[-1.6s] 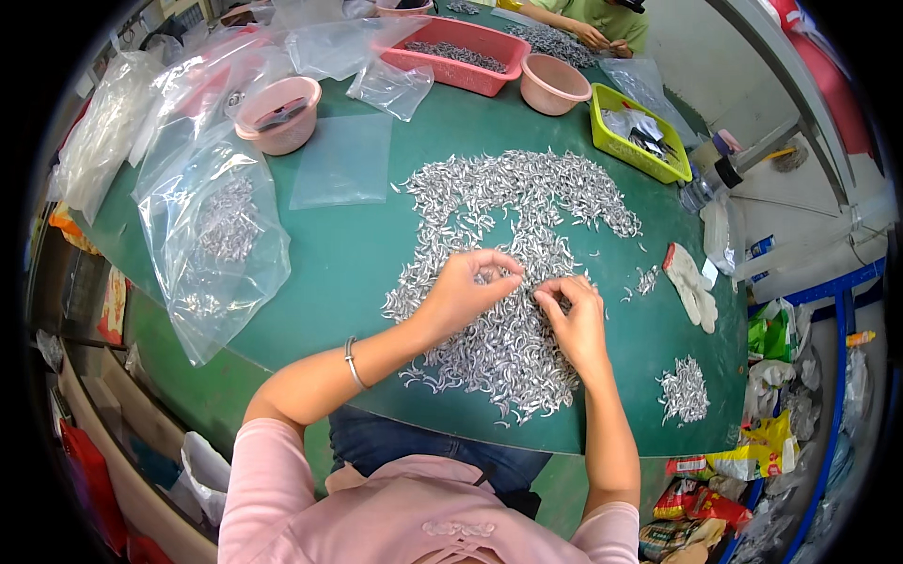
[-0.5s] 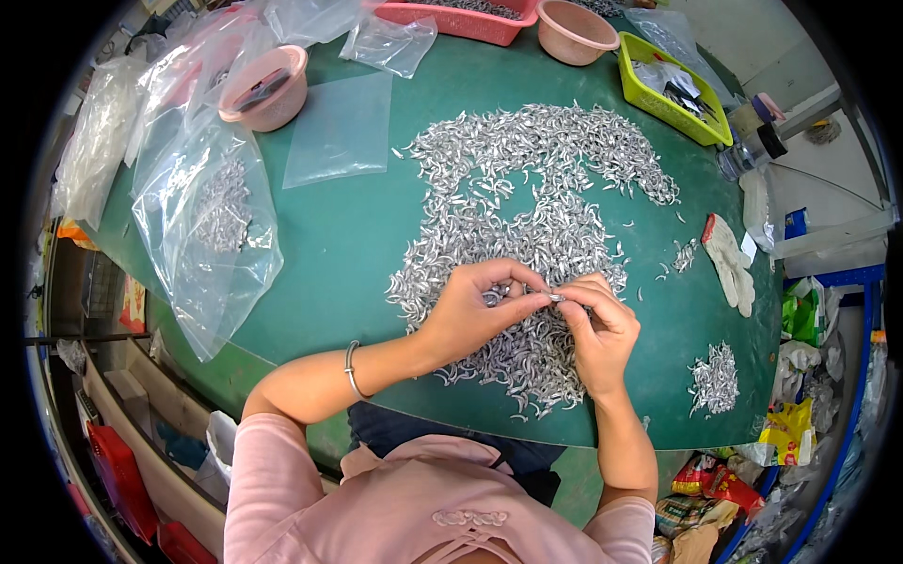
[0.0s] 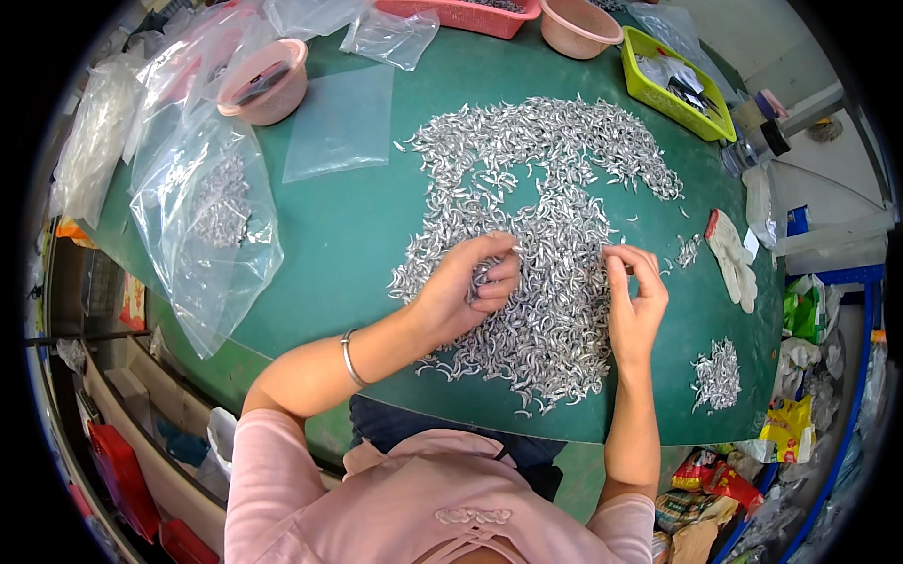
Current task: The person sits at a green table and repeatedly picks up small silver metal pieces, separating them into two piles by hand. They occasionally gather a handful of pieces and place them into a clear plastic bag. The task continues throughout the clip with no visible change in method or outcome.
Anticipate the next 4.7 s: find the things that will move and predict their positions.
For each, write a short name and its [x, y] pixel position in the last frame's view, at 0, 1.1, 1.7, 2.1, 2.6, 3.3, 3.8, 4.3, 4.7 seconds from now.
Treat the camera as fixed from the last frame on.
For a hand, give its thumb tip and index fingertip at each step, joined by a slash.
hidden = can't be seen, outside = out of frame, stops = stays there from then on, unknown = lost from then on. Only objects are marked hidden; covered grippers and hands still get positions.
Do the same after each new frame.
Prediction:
handful of silver metal pieces: [483, 279] hidden [503, 276] [502, 285] [502, 296] [505, 295] [497, 270] [498, 271] hidden
small curved silver piece: hidden [562, 246] [553, 279] [549, 287] hidden hidden hidden hidden hidden
small curved silver piece: hidden hidden hidden hidden hidden [582, 242] [553, 271] stops
left hand: [506, 244]/[507, 256] [525, 257]/[540, 273] [542, 288]/[544, 269] [538, 283]/[539, 286] [526, 265]/[535, 286] [538, 268]/[554, 277] [536, 274]/[544, 265] [538, 272]/[546, 268] [531, 262]/[544, 273]
right hand: [609, 262]/[608, 253] [570, 254]/[570, 247] [556, 284]/[563, 279] [556, 286]/[557, 285] [586, 261]/[590, 255] [586, 251]/[589, 242] [555, 284]/[555, 266] [555, 291]/[558, 275] [558, 291]/[561, 275]

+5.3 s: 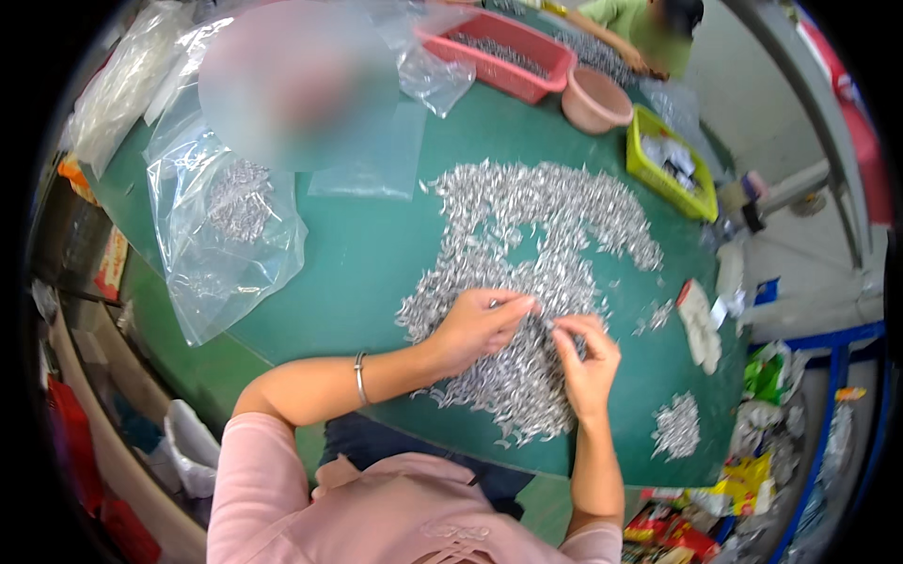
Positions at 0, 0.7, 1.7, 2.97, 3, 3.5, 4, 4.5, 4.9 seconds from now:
handful of silver metal pieces: hidden hidden [486, 445] [438, 486] [437, 482] [446, 433] stops
left hand: [527, 301]/[537, 313] [526, 283]/[535, 296] [485, 390]/[553, 392] [409, 404]/[519, 422] [408, 401]/[517, 419] [419, 360]/[500, 362] [430, 368]/[508, 375] stops
right hand: [554, 334]/[558, 325] [523, 268]/[525, 243] [544, 453]/[552, 444] [474, 485]/[478, 480] [473, 484]/[477, 477] [455, 463]/[468, 442] [468, 444]/[479, 421] [414, 498]/[426, 448] [451, 483]/[463, 455]

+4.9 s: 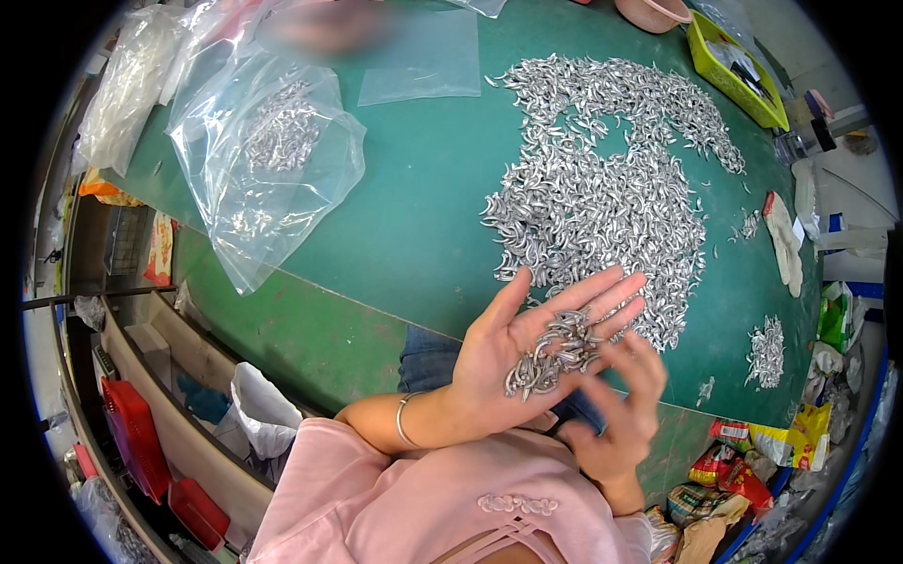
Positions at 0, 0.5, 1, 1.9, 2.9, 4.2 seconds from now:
handful of silver metal pieces: [553, 354] [556, 359] [557, 359] hidden [544, 334] [291, 140]
right hand: [557, 414]/[573, 378] [598, 364]/[608, 339] [592, 366]/[606, 344] [630, 341]/[642, 337] [613, 341]/[621, 335] [642, 281]/[647, 265]

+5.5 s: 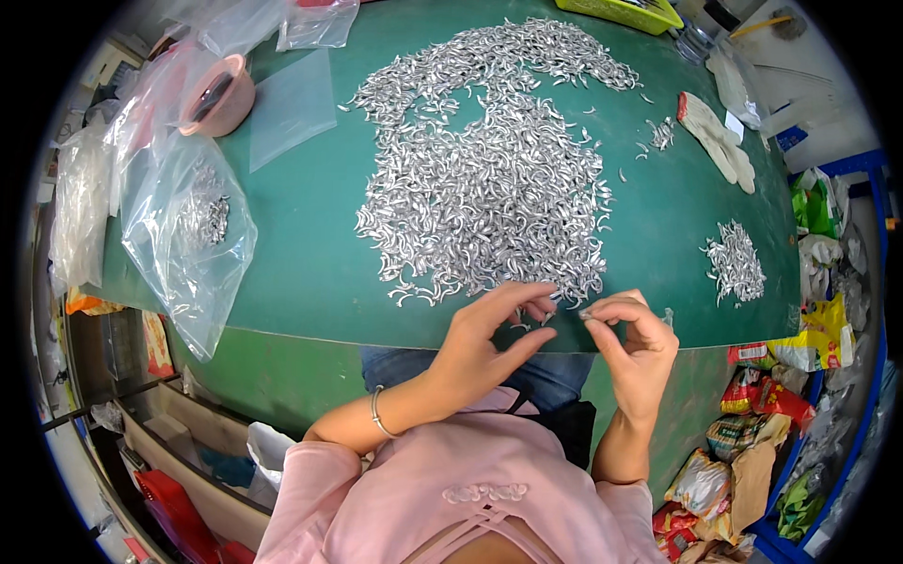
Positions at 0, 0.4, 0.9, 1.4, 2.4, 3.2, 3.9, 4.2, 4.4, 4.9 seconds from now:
small curved silver piece: [586, 314] [580, 332] [665, 276] hidden hidden hidden hidden hidden hidden hidden
small curved silver piece: hidden hidden hidden hidden hidden hidden [587, 271] [574, 297] [575, 298] [590, 309]
left hand: [545, 333]/[556, 295] [566, 340]/[572, 323] [537, 328]/[546, 297] [533, 304]/[563, 286] [488, 268]/[503, 246] [517, 303]/[543, 275] [532, 302]/[547, 259] [559, 308]/[572, 286] [560, 308]/[570, 287] [577, 318]/[587, 300]
right hand: [588, 324]/[594, 313] [579, 341]/[590, 324] [671, 285]/[670, 281] [605, 285]/[619, 258] [600, 257]/[607, 246] [645, 247]/[649, 233] [595, 270]/[589, 262] [584, 296]/[575, 287] [583, 305]/[575, 290] [594, 315]/[594, 299]

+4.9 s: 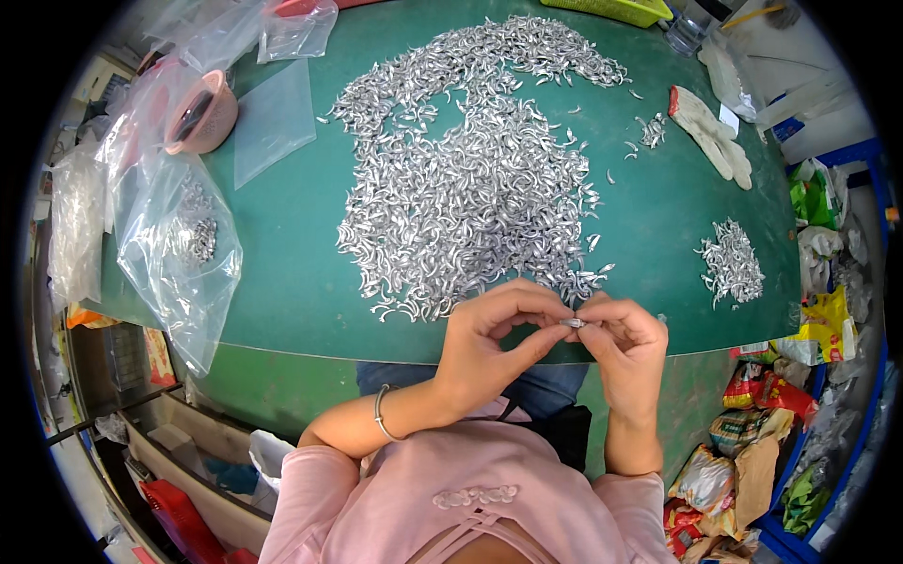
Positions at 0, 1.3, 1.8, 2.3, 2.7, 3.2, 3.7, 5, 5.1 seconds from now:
small curved silver piece: [607, 268] [606, 264] [572, 331] hidden hidden hidden hidden hidden hidden
small curved silver piece: hidden hidden hidden [600, 276] [593, 307] [574, 332] hidden hidden hidden
small curved silver piece: hidden hidden hidden hidden hidden hidden [592, 274] [573, 335] [575, 337]
left hand: [559, 332]/[569, 314] [526, 329]/[546, 323] [557, 331]/[565, 320] [541, 320]/[555, 323] [557, 333]/[566, 311] [559, 336]/[564, 324] [547, 326]/[562, 327] [556, 336]/[561, 326] [558, 332]/[567, 328]
right hand: [578, 328]/[577, 312] [618, 274]/[624, 263] [573, 338]/[575, 333] [618, 287]/[620, 272] [597, 315]/[597, 308] [574, 338]/[577, 327] [604, 279]/[605, 271] [573, 348]/[578, 328] [574, 347]/[579, 327]

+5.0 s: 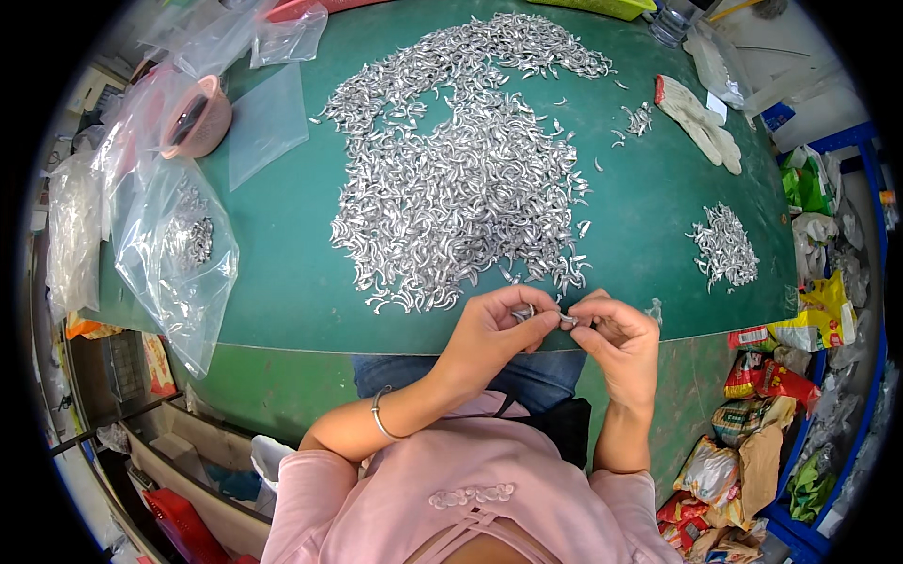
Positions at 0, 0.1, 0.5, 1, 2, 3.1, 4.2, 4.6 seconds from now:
small bunch of silver metal pieces: [522, 313] [525, 314] hidden hidden [520, 313] hidden [492, 310] [509, 302]
small curved silver piece: hidden hidden hidden [585, 270] [564, 316] hidden hidden hidden
small curved silver piece: hidden hidden hidden hidden hidden hidden [585, 238] [558, 300]
left hand: [550, 321]/[555, 312] [551, 317]/[560, 313] [548, 314]/[553, 323] [543, 314]/[553, 311] [553, 321]/[555, 311] [482, 209]/[495, 210] [500, 291]/[526, 284] [549, 311]/[557, 291]
right hand: [567, 333]/[571, 312] [568, 332]/[572, 311] [570, 326]/[572, 310] [593, 276]/[597, 271] [566, 326]/[568, 312] [571, 281]/[570, 270] [600, 243]/[603, 237] [565, 303]/[565, 299]

